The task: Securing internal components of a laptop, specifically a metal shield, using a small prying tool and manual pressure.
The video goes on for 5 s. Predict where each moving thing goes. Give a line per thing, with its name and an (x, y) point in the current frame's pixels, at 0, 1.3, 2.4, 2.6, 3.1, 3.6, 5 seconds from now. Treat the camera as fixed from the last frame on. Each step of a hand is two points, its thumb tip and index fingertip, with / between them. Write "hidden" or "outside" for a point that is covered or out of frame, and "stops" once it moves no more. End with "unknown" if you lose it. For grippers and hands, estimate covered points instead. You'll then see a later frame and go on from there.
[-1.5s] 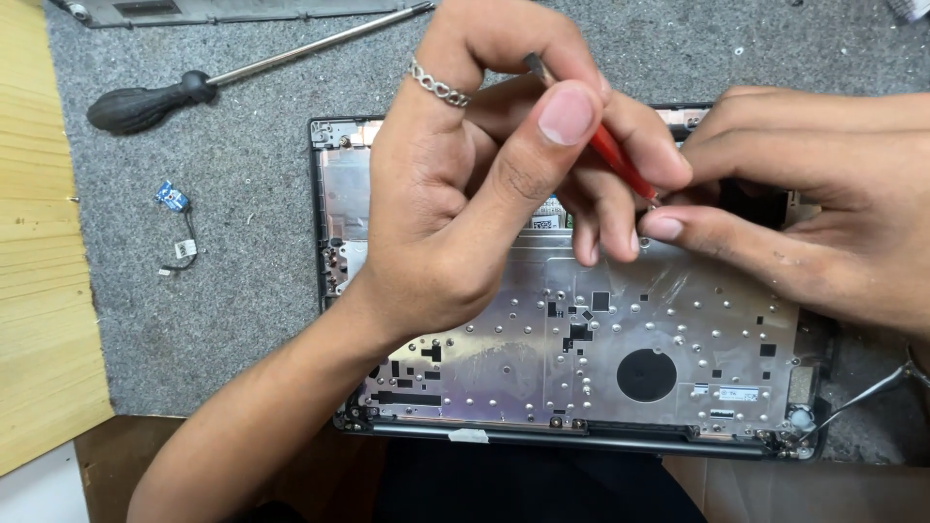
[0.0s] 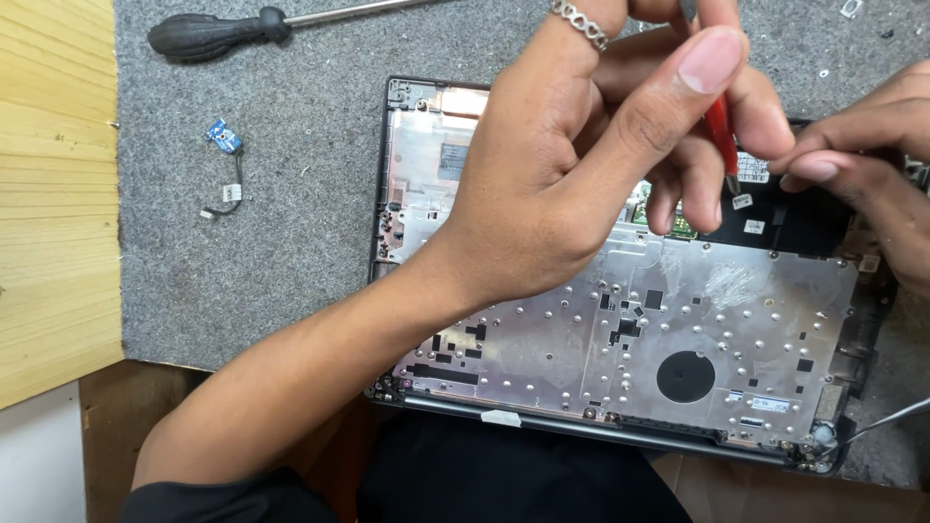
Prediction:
small red precision screwdriver: (715, 110) (811, 193) (791, 155) (805, 151) (827, 167) (801, 155) (828, 163)
left hand: (716, 53)/(726, 64) (760, 196)/(758, 163) (711, 116)/(726, 100) (722, 109)/(722, 101) (741, 124)/(728, 118) (729, 136)/(719, 112) (729, 125)/(719, 120)
right hand: (802, 151)/(783, 160) (781, 273)/(822, 236) (840, 280)/(911, 242) (860, 280)/outside (811, 255)/(889, 231) (791, 233)/(857, 212) (826, 252)/outside

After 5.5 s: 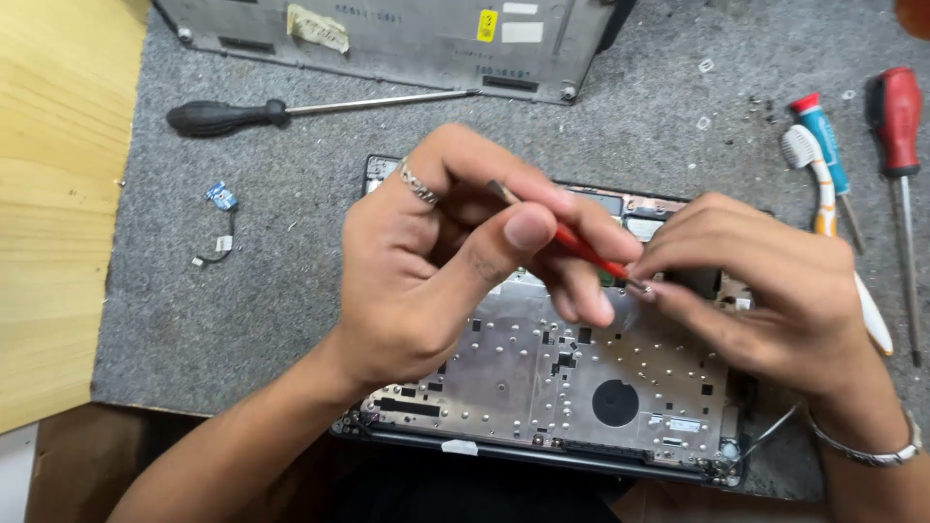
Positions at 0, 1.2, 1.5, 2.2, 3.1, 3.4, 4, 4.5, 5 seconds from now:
small red precision screwdriver: (570, 240) hidden hidden (491, 469) (495, 468) (498, 464) (483, 462) (500, 457) hidden
left hand: (530, 230)/(545, 218) (456, 457)/(468, 451) (460, 476)/(482, 469) (481, 483)/(511, 491) (480, 464)/(511, 482) (500, 502)/(508, 486) (478, 479)/(499, 480) (494, 468)/(522, 481) (520, 471)/(507, 449)
right hand: (634, 296)/(638, 272) (506, 407)/(507, 384) (506, 407)/(507, 382) (508, 403)/(502, 381) (510, 399)/(509, 379) (510, 398)/(509, 378) (511, 400)/(502, 378) (511, 456)/(518, 453) (501, 433)/(533, 441)

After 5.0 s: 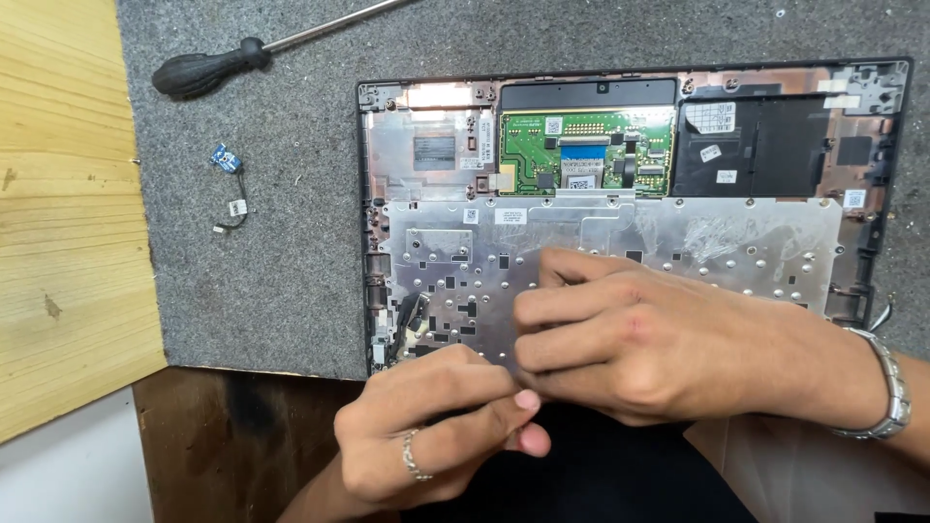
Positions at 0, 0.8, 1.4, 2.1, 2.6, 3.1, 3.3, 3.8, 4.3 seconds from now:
small red precision screwdriver: hidden hidden hidden hidden outside outside outside outside (464, 227)
left hand: (552, 426)/(533, 405) (445, 495)/(534, 463) (505, 426)/(536, 418) (497, 438)/(543, 451) outside outside outside outside (432, 220)/(448, 206)
right hand: (525, 388)/(569, 391) (528, 415)/(565, 413) (536, 417)/(548, 406) (545, 432)/(539, 391) (567, 343)/(546, 322) (571, 343)/(550, 327) (572, 339)/(553, 325) (569, 339)/(555, 322) (595, 276)/(569, 260)

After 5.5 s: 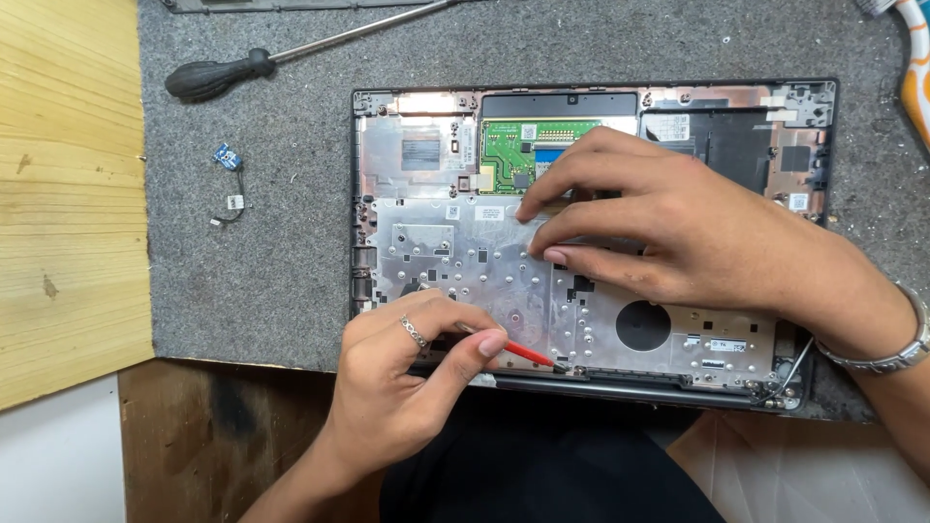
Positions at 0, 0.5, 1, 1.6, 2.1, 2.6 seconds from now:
small red precision screwdriver: (509, 346) (514, 345) (511, 345) (509, 356) (516, 358) (516, 379)
left hand: (497, 334)/(496, 338) (503, 334)/(499, 334) (499, 334)/(494, 337) (498, 352)/(492, 347) (508, 357)/(502, 350) (527, 391)/(520, 370)
right hand: (557, 261)/(537, 250) (574, 340)/(540, 314) (557, 360)/(559, 325) (562, 348)/(557, 332) stops

